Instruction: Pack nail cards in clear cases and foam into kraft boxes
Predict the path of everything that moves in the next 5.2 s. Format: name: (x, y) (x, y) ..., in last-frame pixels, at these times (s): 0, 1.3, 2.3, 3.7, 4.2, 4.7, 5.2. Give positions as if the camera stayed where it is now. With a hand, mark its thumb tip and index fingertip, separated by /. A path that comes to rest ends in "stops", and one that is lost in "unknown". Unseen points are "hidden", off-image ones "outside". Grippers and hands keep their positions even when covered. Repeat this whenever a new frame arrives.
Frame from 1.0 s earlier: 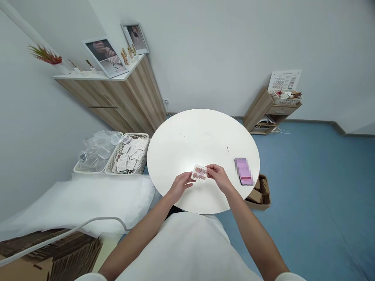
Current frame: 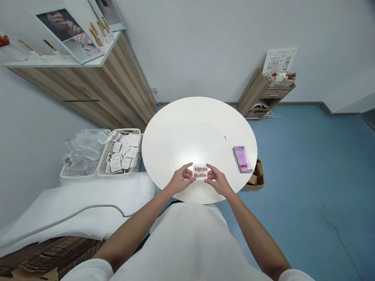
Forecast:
white card of pink press-on nails: (200, 172) (158, 159) (156, 155) stops
left hand: (196, 179)/(193, 165) (154, 165)/(154, 156) (152, 165)/(151, 155) (151, 201)/(148, 192) (109, 194)/(105, 189) (94, 162)/(88, 159) (94, 160)/(88, 157)
right hand: (206, 181)/(206, 165) (165, 163)/(161, 154) (157, 165)/(161, 154) (170, 185)/(169, 181) (126, 185)/(125, 181) (101, 160)/(96, 154) (95, 162)/(93, 155)

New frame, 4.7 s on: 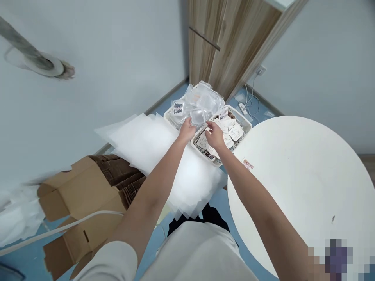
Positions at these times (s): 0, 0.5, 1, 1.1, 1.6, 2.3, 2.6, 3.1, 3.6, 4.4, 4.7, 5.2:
clear hinged plastic case: (198, 117) (198, 118) (210, 134) (219, 147) (304, 249) outside outside outside outside outside stops
left hand: (197, 127)/(193, 117) (196, 122)/(191, 114) (204, 137)/(203, 131) (212, 143)/(211, 139) (294, 246)/(279, 217) outside/(336, 267) outside/(323, 275) outside/(343, 280) outside outside/(359, 278) outside/(356, 278) outside/(354, 278)
right hand: (206, 132)/(206, 122) (200, 129)/(201, 119) (216, 147)/(217, 139) (225, 159)/(227, 151) outside/(316, 264) outside outside outside outside outside outside outside

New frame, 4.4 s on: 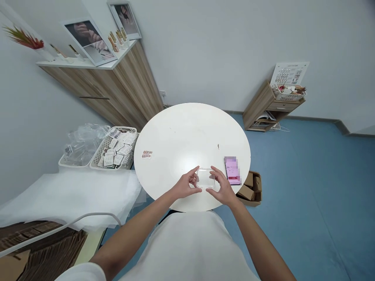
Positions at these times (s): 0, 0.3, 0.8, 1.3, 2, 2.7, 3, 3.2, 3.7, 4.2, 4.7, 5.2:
clear hinged plastic case: (205, 178) (203, 178) (202, 179) (198, 178) (194, 177) (190, 178) (190, 176) stops
left hand: (201, 192)/(200, 167) (200, 191)/(199, 169) (198, 191)/(197, 169) (192, 181)/(193, 177) (188, 185)/(188, 179) (185, 183)/(186, 178) (184, 181)/(184, 177) (183, 183)/(185, 177) (183, 186)/(183, 179) (181, 188)/(180, 181) (147, 173)/(147, 167) (143, 162)/(141, 151)
right hand: (208, 191)/(209, 174) (205, 190)/(207, 174) (205, 190)/(206, 176) (204, 176)/(202, 170) (205, 171)/(201, 172) (196, 184)/(197, 174) (195, 184)/(197, 175) (195, 186)/(196, 177) (196, 190)/(197, 180) (197, 191)/(198, 180) (177, 180)/(178, 170) (151, 163)/(154, 155)

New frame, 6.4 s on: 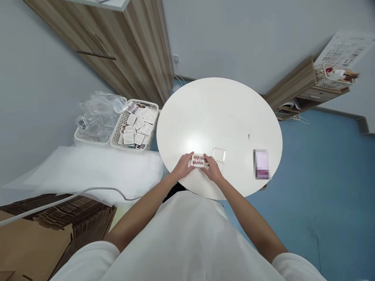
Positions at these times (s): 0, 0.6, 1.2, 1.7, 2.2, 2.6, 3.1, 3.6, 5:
white card of pink press-on nails: (198, 160) (217, 168) (217, 168) (218, 171) (218, 178) (222, 180) (230, 179) (234, 176) (237, 176)
clear hinged plastic case: (218, 160) (218, 160) (218, 165) (218, 168) (219, 175) (223, 177) (232, 175) (234, 175) (237, 176)
left hand: (195, 167)/(195, 153) (214, 175)/(214, 162) (212, 175)/(212, 162) (211, 174)/(211, 169) (213, 181)/(210, 174) (216, 184)/(214, 177) (222, 181)/(221, 174) (227, 179)/(226, 173) (233, 182)/(230, 185)
right hand: (202, 168)/(204, 154) (221, 176)/(222, 163) (221, 177)/(224, 163) (224, 181)/(223, 171) (233, 180)/(229, 173) (233, 173)/(230, 167) (244, 174)/(242, 168) (246, 177)/(244, 172) (246, 184)/(245, 178)

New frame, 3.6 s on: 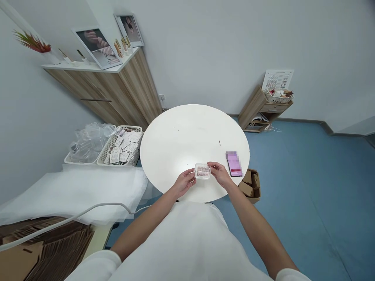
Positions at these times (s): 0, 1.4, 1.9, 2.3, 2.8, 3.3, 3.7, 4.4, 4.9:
white card of pink press-on nails: (203, 172) (208, 173) (205, 174) (195, 172) (163, 161) (153, 156) (153, 154) stops
clear hinged plastic case: (203, 171) (208, 173) (205, 174) (195, 172) (163, 161) (153, 156) (152, 154) stops
left hand: (195, 174)/(196, 170) (203, 177)/(202, 182) (202, 185)/(196, 164) (193, 180)/(191, 165) (160, 167)/(158, 158) (149, 163)/(148, 153) (149, 163)/(147, 154) (148, 169)/(142, 161) (130, 206)/(125, 202)
right hand: (211, 169)/(210, 166) (213, 177)/(215, 174) (211, 177)/(212, 173) (200, 179)/(200, 167) (166, 168)/(168, 154) (154, 163)/(159, 150) (152, 162)/(159, 154) (154, 168)/(160, 158) (140, 193)/(139, 186)

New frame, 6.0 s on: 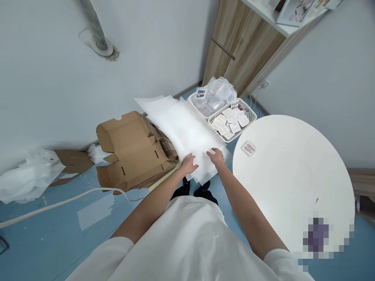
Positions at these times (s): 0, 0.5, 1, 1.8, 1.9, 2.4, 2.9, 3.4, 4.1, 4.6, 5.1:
white foam sheet: (185, 133) (185, 133) (185, 133) (188, 136) (188, 135) (214, 134) (254, 175) (276, 191) stops
left hand: (198, 166)/(195, 157) (196, 168)/(194, 160) (195, 169)/(193, 161) (195, 164)/(192, 155) (197, 160)/(190, 152) (212, 154)/(208, 147) (254, 180)/(251, 166) (270, 192)/(268, 177) (263, 207)/(266, 194) (263, 205)/(268, 190) (263, 189)/(265, 175)
right hand: (209, 151)/(212, 150) (211, 151)/(221, 146) (206, 151)/(214, 143) (206, 140)/(208, 141) (208, 137)/(209, 135) (247, 156)/(246, 149) (286, 209)/(281, 201) (287, 230)/(286, 219) (275, 220)/(283, 209) (273, 219)/(281, 209) (280, 210)/(291, 204)

